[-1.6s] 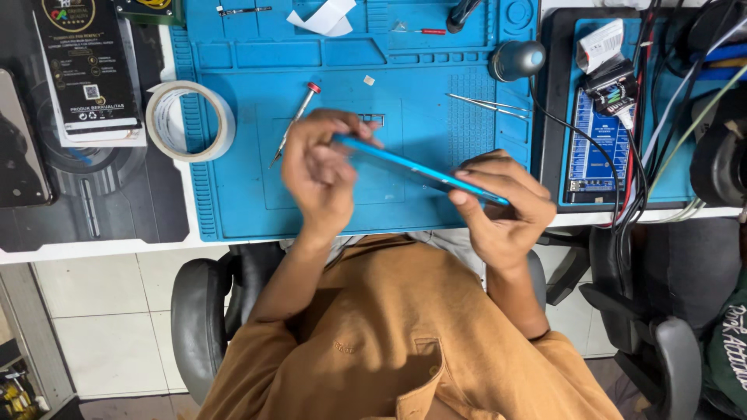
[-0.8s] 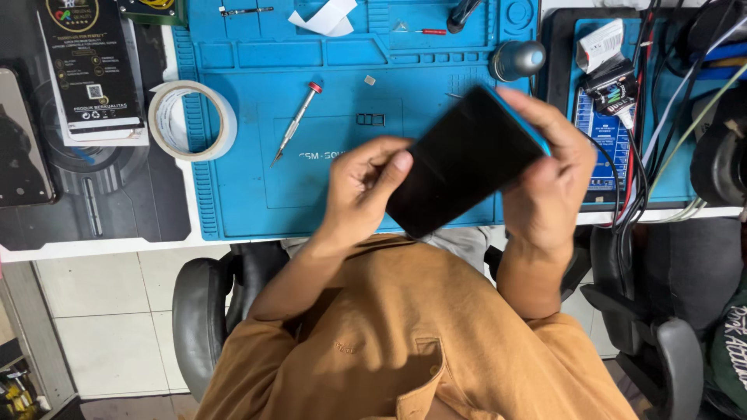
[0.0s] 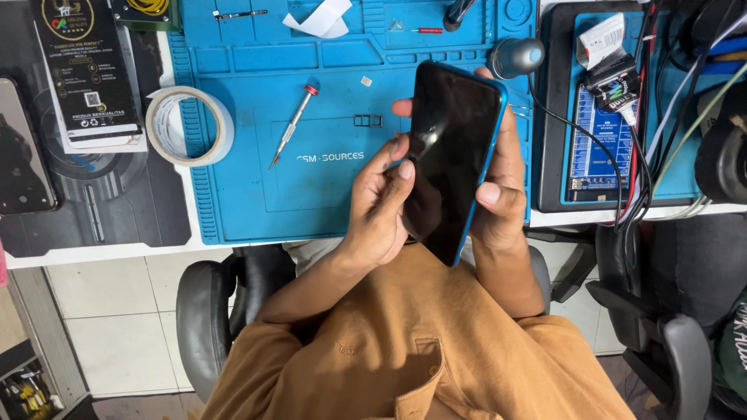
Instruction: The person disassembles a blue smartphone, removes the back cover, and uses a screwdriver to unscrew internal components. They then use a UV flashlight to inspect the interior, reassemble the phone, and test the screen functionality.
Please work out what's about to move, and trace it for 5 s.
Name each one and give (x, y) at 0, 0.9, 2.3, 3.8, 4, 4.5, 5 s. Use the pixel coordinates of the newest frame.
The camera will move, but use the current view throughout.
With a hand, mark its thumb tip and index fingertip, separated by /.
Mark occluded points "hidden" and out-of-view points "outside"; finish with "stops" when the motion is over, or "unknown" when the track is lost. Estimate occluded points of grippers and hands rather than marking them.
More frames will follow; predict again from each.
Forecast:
left hand: (408, 166)/(420, 136) (406, 168)/(417, 137) (397, 168)/(403, 160) (390, 169)/(399, 150) stops
right hand: (484, 185)/(477, 76) (492, 188)/(479, 80) (501, 166)/(469, 72) (502, 161)/(465, 151) (499, 163)/(463, 157) (503, 161)/(461, 160) (505, 163)/(458, 158)

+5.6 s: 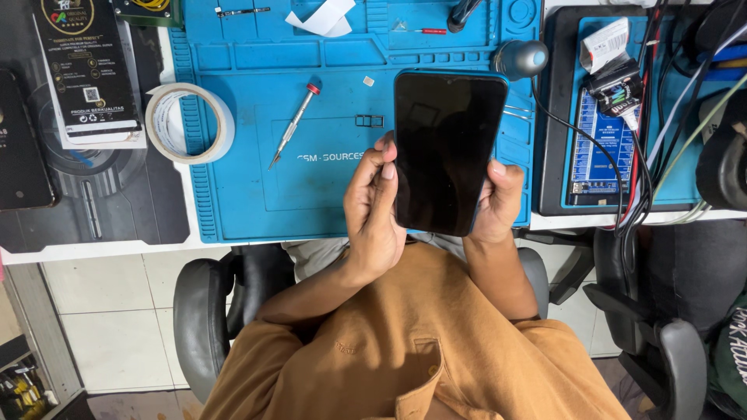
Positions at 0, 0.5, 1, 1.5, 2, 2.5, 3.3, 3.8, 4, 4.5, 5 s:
blue smartphone: (446, 152) (447, 151) (446, 151) (449, 151) (449, 152) (448, 151) (442, 143) (431, 146) (432, 147) (440, 145) (442, 149)
left hand: (390, 171)/(399, 153) (388, 171)/(398, 148) (389, 170)/(399, 155) (389, 170)/(398, 150) (391, 170)/(400, 155) (390, 171)/(399, 146) (388, 165)/(402, 141) (378, 160)/(397, 141) (380, 163)/(399, 143) (390, 161)/(407, 143) (397, 161)/(406, 147)
right hand: (500, 163)/(465, 175) (506, 165)/(462, 155) (498, 162)/(464, 167) (506, 162)/(461, 163) (501, 161)/(468, 181) (505, 163)/(462, 163) (519, 142)/(474, 105) (498, 145)/(452, 110) (488, 148)/(445, 110) (515, 140)/(460, 111) (517, 118)/(503, 75)

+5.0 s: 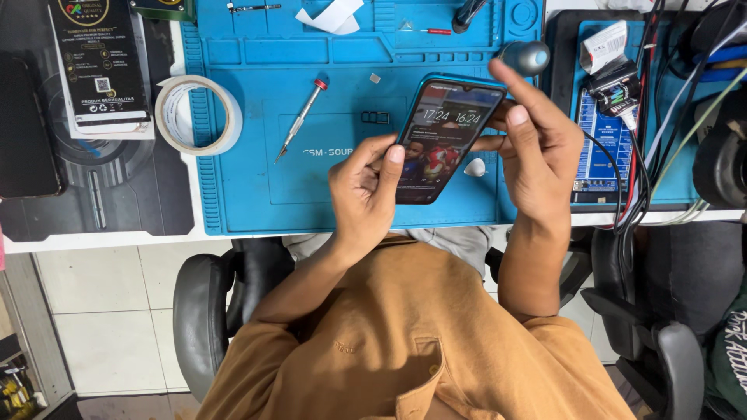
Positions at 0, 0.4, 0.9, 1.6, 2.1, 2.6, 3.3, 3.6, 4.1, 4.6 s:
blue smartphone: (442, 139) (450, 145) (439, 151) (418, 158) (415, 153) (419, 149) (435, 155) (428, 152) (420, 151) (334, 184)
left hand: (398, 151)/(407, 138) (409, 150)/(411, 134) (429, 142)/(425, 128) (380, 118)/(392, 100) (366, 106)/(381, 71) (379, 115)/(382, 63) (401, 143)/(391, 77) (392, 137)/(386, 71) (368, 127)/(375, 66) (263, 203)/(244, 139)
right hand: (516, 107)/(501, 67) (514, 106)/(496, 96) (492, 111)/(475, 104) (495, 142)/(441, 126) (462, 149)/(384, 144) (478, 145)/(388, 145) (481, 127)/(414, 148) (475, 133)/(403, 149) (475, 135)/(385, 148) (385, 145)/(310, 181)

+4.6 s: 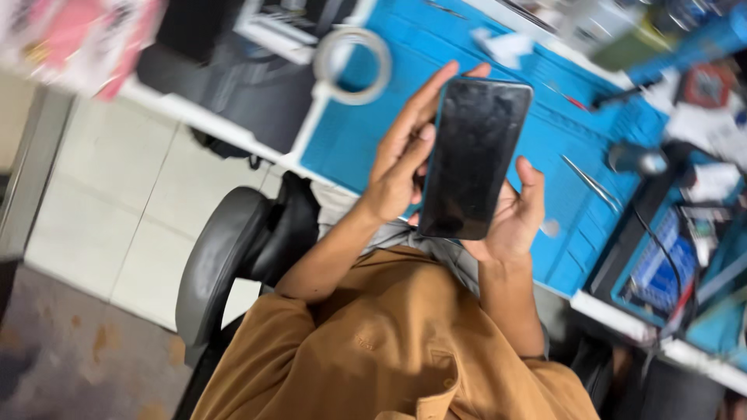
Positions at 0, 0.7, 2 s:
blue smartphone: (473, 157) (410, 150) (487, 115)
left hand: (428, 126)/(447, 71) (355, 137)/(376, 76) (484, 28)/(476, 52)
right hand: (527, 160)/(445, 142) (454, 115)/(391, 142) (537, 119)/(458, 99)

